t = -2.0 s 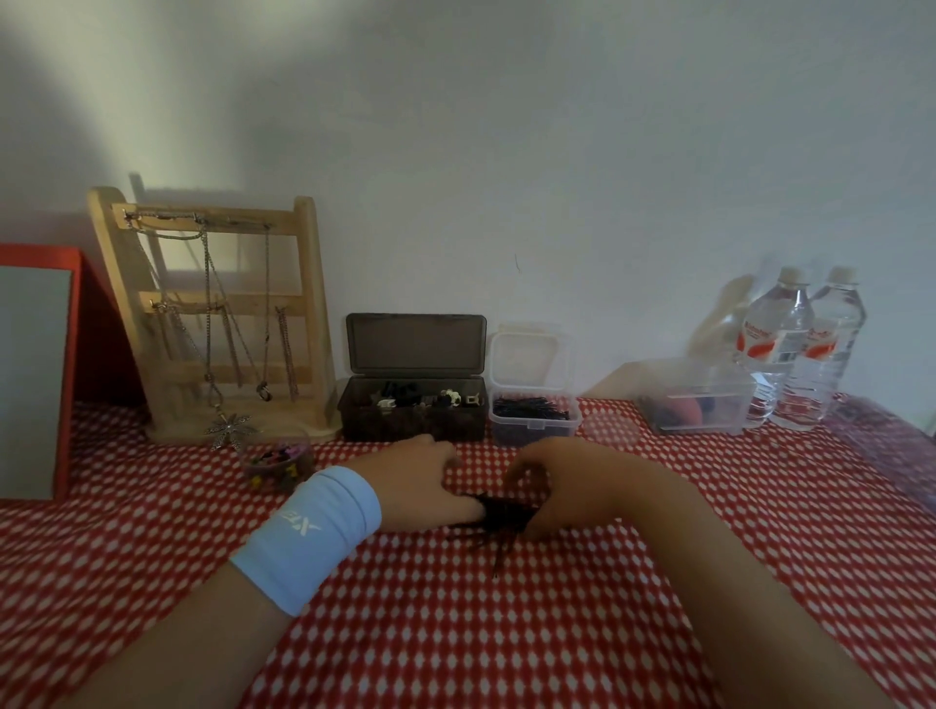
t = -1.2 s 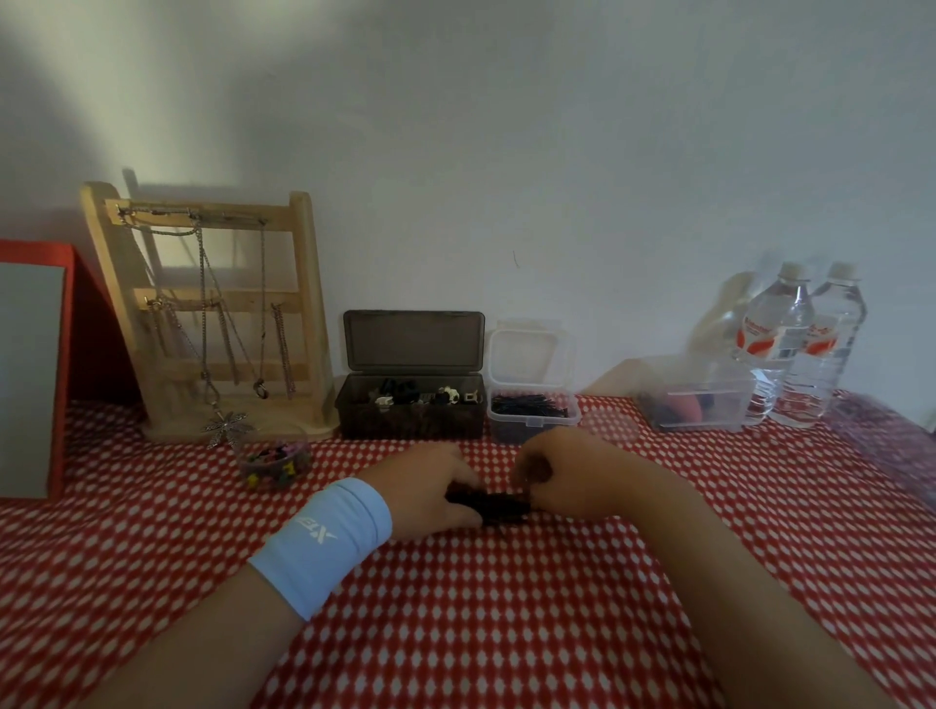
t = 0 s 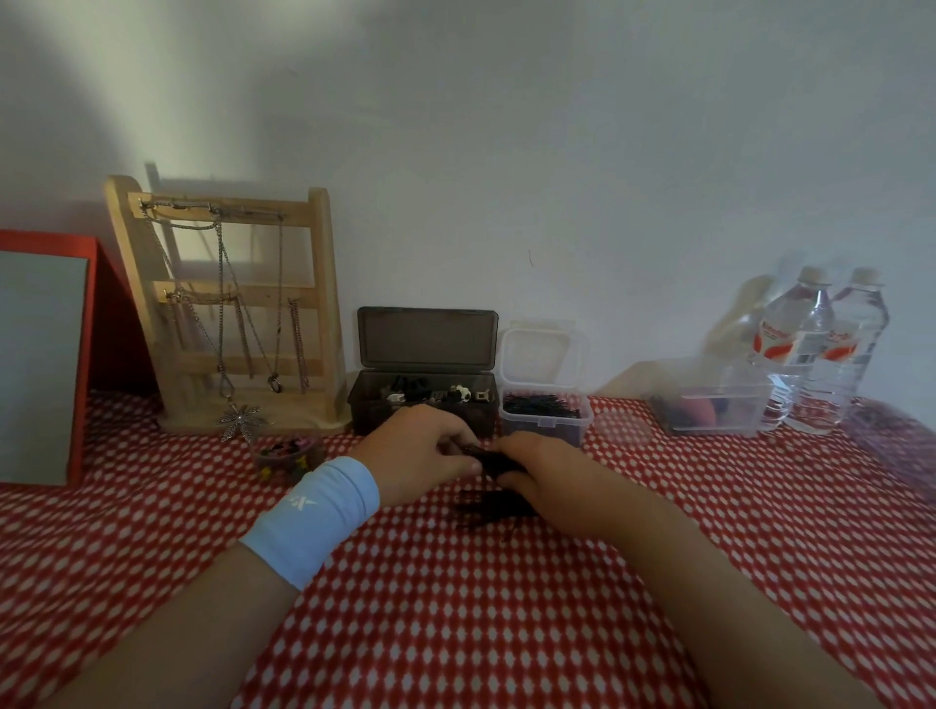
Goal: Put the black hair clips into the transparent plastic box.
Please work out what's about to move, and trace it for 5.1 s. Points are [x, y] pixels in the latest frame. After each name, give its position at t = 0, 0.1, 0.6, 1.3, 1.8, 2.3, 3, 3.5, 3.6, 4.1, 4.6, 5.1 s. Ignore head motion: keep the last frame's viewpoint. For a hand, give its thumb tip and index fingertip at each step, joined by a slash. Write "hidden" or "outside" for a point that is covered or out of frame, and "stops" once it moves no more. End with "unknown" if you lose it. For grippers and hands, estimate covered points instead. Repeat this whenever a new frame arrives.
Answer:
bunch of black hair clips: [494, 462] [501, 461] [524, 451] [521, 464] [526, 471] [554, 409] [539, 401] [552, 398] [559, 400] [553, 400] [541, 348] [540, 397]
left hand: [482, 461]/[484, 453] [486, 461]/[489, 450] [460, 497]/[470, 484] [494, 417]/[522, 389] [503, 430]/[528, 401] [527, 449]/[543, 462] [528, 441]/[565, 426] [518, 445]/[539, 433] [508, 440]/[537, 430] [515, 428]/[552, 439] [486, 347]/[501, 340] [516, 397]/[519, 373]
right hand: [497, 469]/[477, 457] [497, 466]/[480, 462] [521, 450]/[506, 456] [495, 452]/[485, 462] [497, 447]/[492, 456] [547, 377]/[541, 374] [528, 388]/[510, 388] [534, 382]/[528, 380] [547, 379]/[538, 377] [538, 387]/[524, 390] [537, 354]/[526, 363] [547, 368]/[532, 343]

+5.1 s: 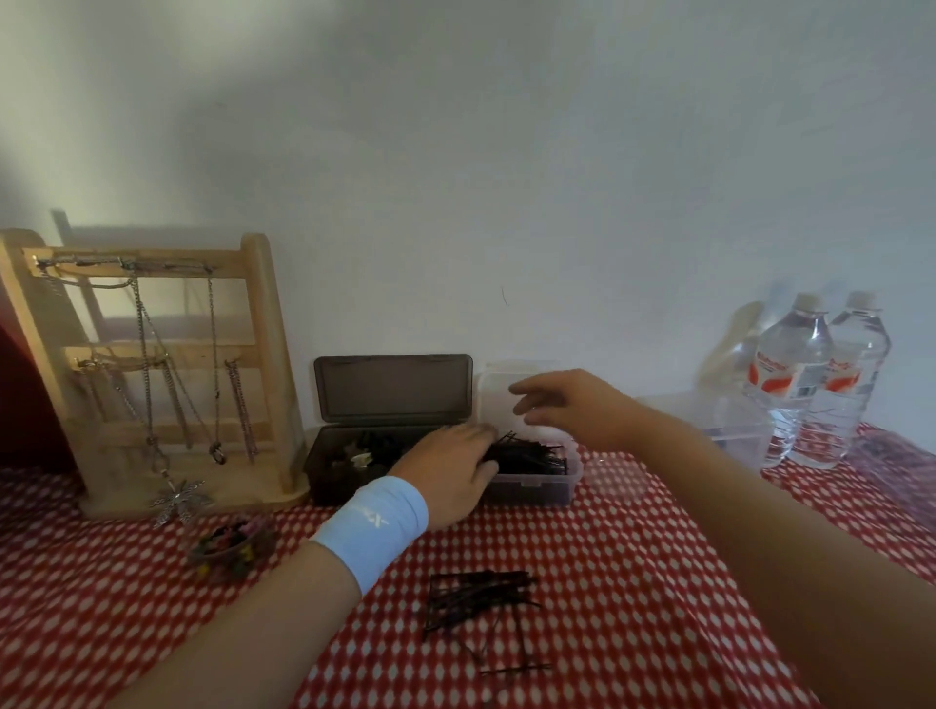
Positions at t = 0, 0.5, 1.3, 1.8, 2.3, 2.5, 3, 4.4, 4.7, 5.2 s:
bunch of black hair clips: [522, 452] [540, 460] hidden hidden hidden hidden hidden hidden hidden hidden
bunch of black hair clips: [477, 596] [477, 596] [479, 608] [478, 604] [474, 616] [468, 610] [483, 613] [473, 599] [476, 597] [478, 584]
left hand: [495, 455]/[498, 423] [536, 473]/[534, 421] [486, 646]/[485, 576] [484, 607]/[484, 568] [442, 639]/[451, 581] [437, 625]/[445, 573] [472, 585]/[457, 564] [470, 598]/[478, 564] [454, 589]/[459, 585] [459, 583]/[469, 573]
right hand: [528, 418]/[510, 388] [562, 445]/[531, 440] [527, 667]/[469, 571] [507, 607]/[485, 574] [497, 645]/[448, 558] [459, 620]/[444, 576] [521, 602]/[498, 574] [486, 597]/[472, 568] [491, 596]/[471, 571] [500, 570]/[491, 525]

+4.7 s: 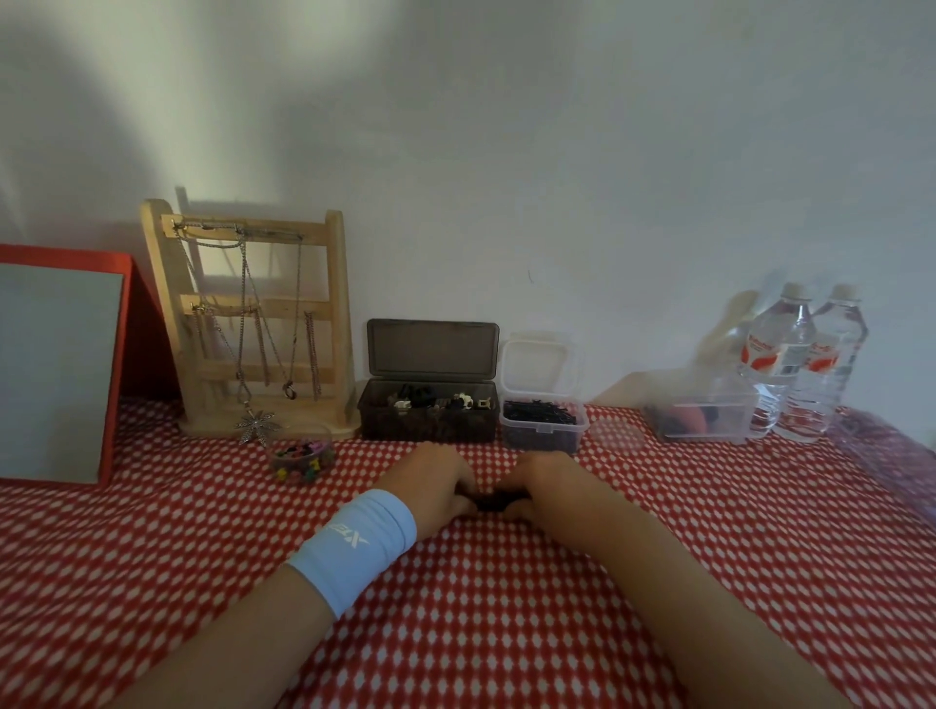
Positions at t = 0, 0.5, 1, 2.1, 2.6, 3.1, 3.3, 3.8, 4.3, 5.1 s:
bunch of black hair clips: [497, 500] [498, 496] [541, 400] [553, 409] hidden hidden hidden hidden hidden hidden
single black hair clip: hidden hidden hidden hidden hidden [530, 391] [532, 393] [521, 389] [518, 391] [528, 372]
left hand: [479, 497]/[482, 499] [483, 495]/[491, 491] [534, 394]/[531, 391] [542, 406]/[546, 389] [537, 401]/[549, 364] [512, 382]/[518, 372] [515, 390]/[519, 382] [503, 376]/[511, 365] [508, 375]/[504, 380] [509, 354]/[511, 362]
right hand: [508, 508]/[492, 493] [515, 496]/[509, 465] [547, 408]/[540, 406] [572, 386]/[552, 380] [571, 378]/[553, 376] [560, 387]/[542, 389] [562, 393]/[543, 389] [560, 394]/[532, 391] [558, 398]/[530, 392] [558, 375]/[540, 372]

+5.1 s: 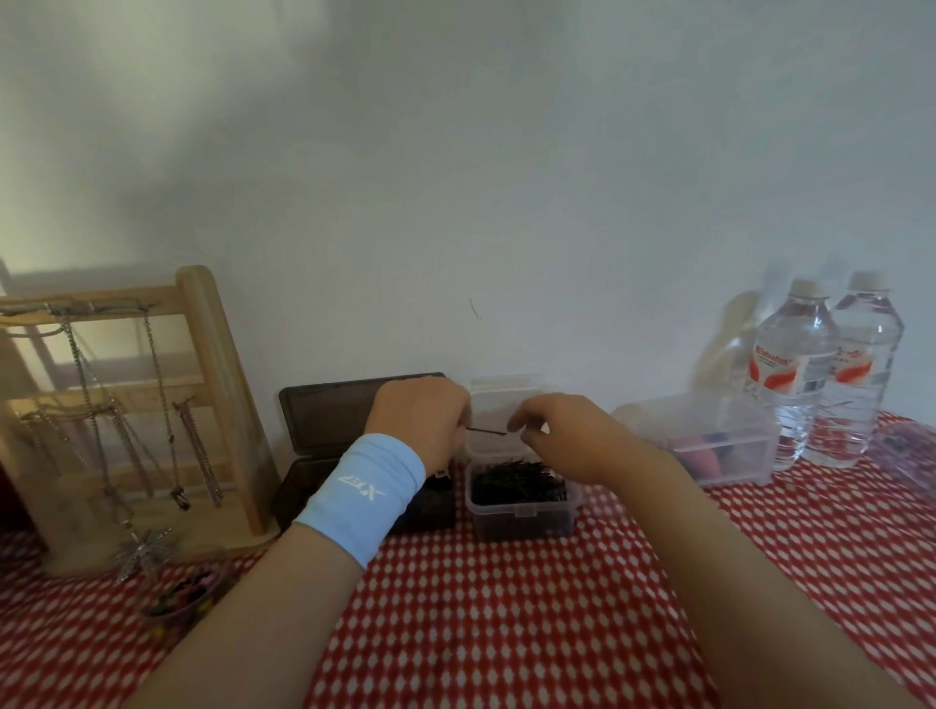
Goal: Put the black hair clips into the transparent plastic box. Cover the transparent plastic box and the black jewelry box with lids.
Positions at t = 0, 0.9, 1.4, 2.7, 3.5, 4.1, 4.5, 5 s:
small transparent hinged box: [521, 500] [512, 495] [513, 502] [483, 498] [483, 498] [469, 484] [488, 480] [499, 488]
black jewelry box: [322, 481] [322, 481] [322, 481] [322, 481] [343, 513] [371, 492] [379, 489] [360, 499]
round clear lid: [609, 496] [609, 496] [609, 496] [609, 496] [609, 496] [596, 506] [587, 513] [576, 521]
left hand: [460, 412]/[466, 420] [488, 410]/[502, 382] [514, 500]/[511, 489] [406, 439]/[418, 411] [326, 507]/[356, 464] [382, 500]/[413, 451] [382, 508]/[400, 448] [302, 540]/[304, 513]
right hand: [527, 428]/[505, 425] [567, 399]/[542, 364] [526, 503]/[507, 468] [468, 479]/[465, 428] [410, 500]/[395, 472] [508, 490]/[478, 451] [541, 489]/[526, 425] [563, 540]/[571, 507]

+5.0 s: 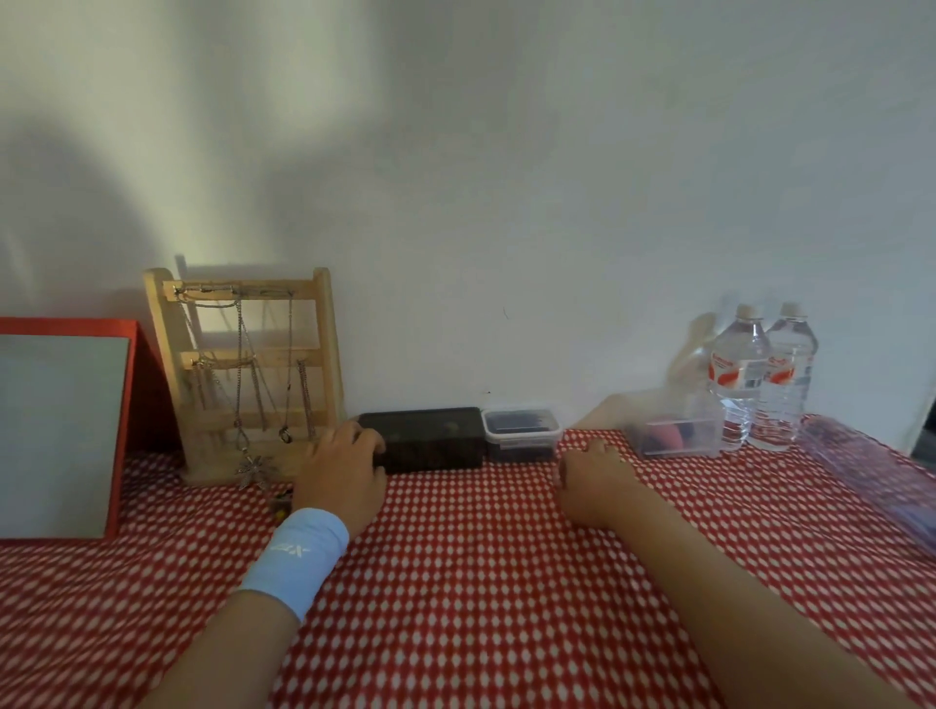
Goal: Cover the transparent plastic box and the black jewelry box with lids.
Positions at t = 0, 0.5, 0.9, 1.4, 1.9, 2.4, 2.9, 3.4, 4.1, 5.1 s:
round clear tub of colorful clips: [288, 501] [327, 487] [473, 492] [468, 511] [470, 521] [471, 527] [472, 516] [472, 497] [481, 528] [488, 530]
round clear lid: [572, 468] [480, 487] [479, 479] [469, 487] [468, 499] [468, 503] [472, 501] [481, 482] [477, 504] [486, 503]
left hand: [382, 459]/[383, 442] [352, 483]/[320, 456] [490, 516]/[460, 442] [442, 473]/[451, 462] [455, 473]/[466, 486] [452, 468]/[455, 496] [456, 477]/[461, 505] [498, 526]/[482, 467] [460, 488]/[476, 479] [480, 480]/[485, 474]
right hand: [562, 479]/[569, 461] [462, 487]/[476, 465] [464, 491]/[473, 457] [462, 491]/[462, 458] [482, 479]/[462, 472] [461, 491]/[462, 464] [462, 523]/[464, 462] [478, 492]/[474, 456] [485, 487]/[469, 474] [494, 473]/[484, 476]

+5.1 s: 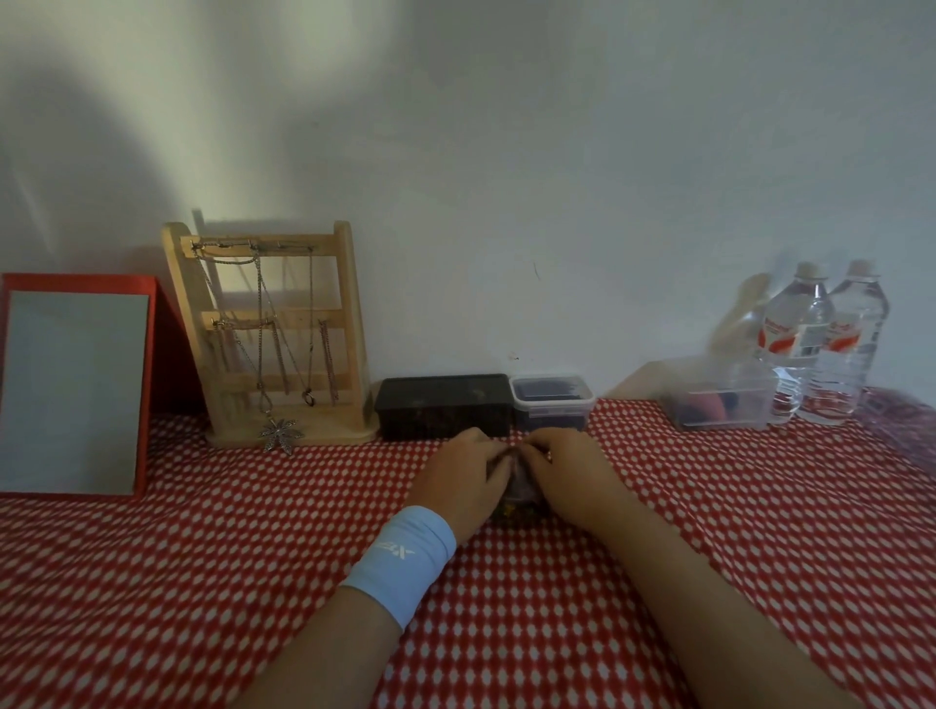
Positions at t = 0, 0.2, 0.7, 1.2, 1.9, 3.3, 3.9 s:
round clear tub of colorful clips: [518, 498] [518, 498] [511, 481] [500, 443] [497, 437] [531, 489] [529, 491]
round clear lid: [518, 471] [517, 471] [507, 464] [496, 434] [481, 431] [531, 468] [528, 469]
left hand: [512, 447]/[516, 441] [506, 445]/[511, 435] [523, 471]/[514, 436] [482, 403]/[500, 407] [480, 396]/[500, 395] [520, 455]/[521, 429] [513, 454]/[515, 433]
right hand: [525, 440]/[514, 443] [524, 438]/[514, 441] [512, 508]/[492, 463] [485, 480]/[494, 404] [486, 471]/[495, 393] [544, 449]/[529, 448] [525, 464]/[513, 453]

